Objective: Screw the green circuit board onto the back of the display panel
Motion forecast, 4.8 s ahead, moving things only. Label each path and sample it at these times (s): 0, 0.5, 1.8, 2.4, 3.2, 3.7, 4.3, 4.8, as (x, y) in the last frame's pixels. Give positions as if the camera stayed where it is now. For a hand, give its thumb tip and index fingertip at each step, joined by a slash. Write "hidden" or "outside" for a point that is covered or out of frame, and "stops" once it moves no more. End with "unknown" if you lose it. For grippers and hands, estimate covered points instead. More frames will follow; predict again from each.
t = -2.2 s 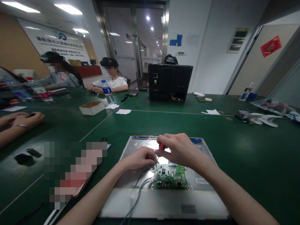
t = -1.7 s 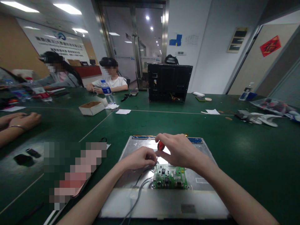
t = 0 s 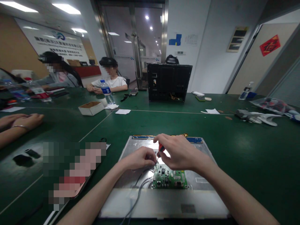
right hand: (128, 154)/(121, 146) (124, 155)/(122, 147) (126, 154)/(122, 148) (126, 152)/(123, 148) (121, 155)/(124, 151) (121, 154)/(124, 150) stops

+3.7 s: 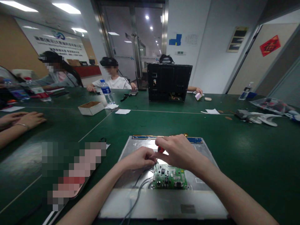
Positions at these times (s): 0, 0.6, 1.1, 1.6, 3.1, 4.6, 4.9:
right hand: (121, 155)/(124, 150) (121, 155)/(124, 151) (122, 154)/(123, 149) (123, 154)/(123, 150) (125, 154)/(123, 150) (122, 148)/(121, 144) (119, 151)/(123, 147)

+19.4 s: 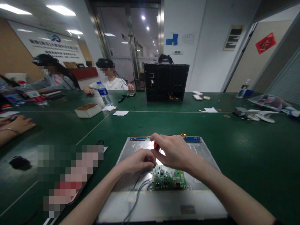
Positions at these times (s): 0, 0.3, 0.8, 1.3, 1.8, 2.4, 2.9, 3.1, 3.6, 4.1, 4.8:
red and black screwdriver: (157, 148) (157, 148) (157, 149) (157, 149) (157, 149) (157, 148) (157, 147) (159, 146) (163, 142) (164, 141) (169, 141)
left hand: (119, 168)/(119, 167) (120, 168)/(120, 167) (120, 168)/(118, 169) (119, 168)/(118, 168) (119, 168)/(119, 168) (120, 169)/(120, 168) (119, 169)/(120, 167) (118, 168)/(119, 168) (116, 157)/(115, 156) (115, 157)/(115, 159) (113, 185)/(117, 188)
right hand: (121, 151)/(118, 145) (121, 151)/(118, 145) (122, 153)/(117, 145) (122, 153)/(118, 145) (122, 151)/(118, 144) (122, 150)/(118, 144) (122, 150)/(119, 143) (122, 148)/(120, 142) (127, 143)/(126, 137) (128, 142)/(126, 136) (128, 142)/(128, 136)

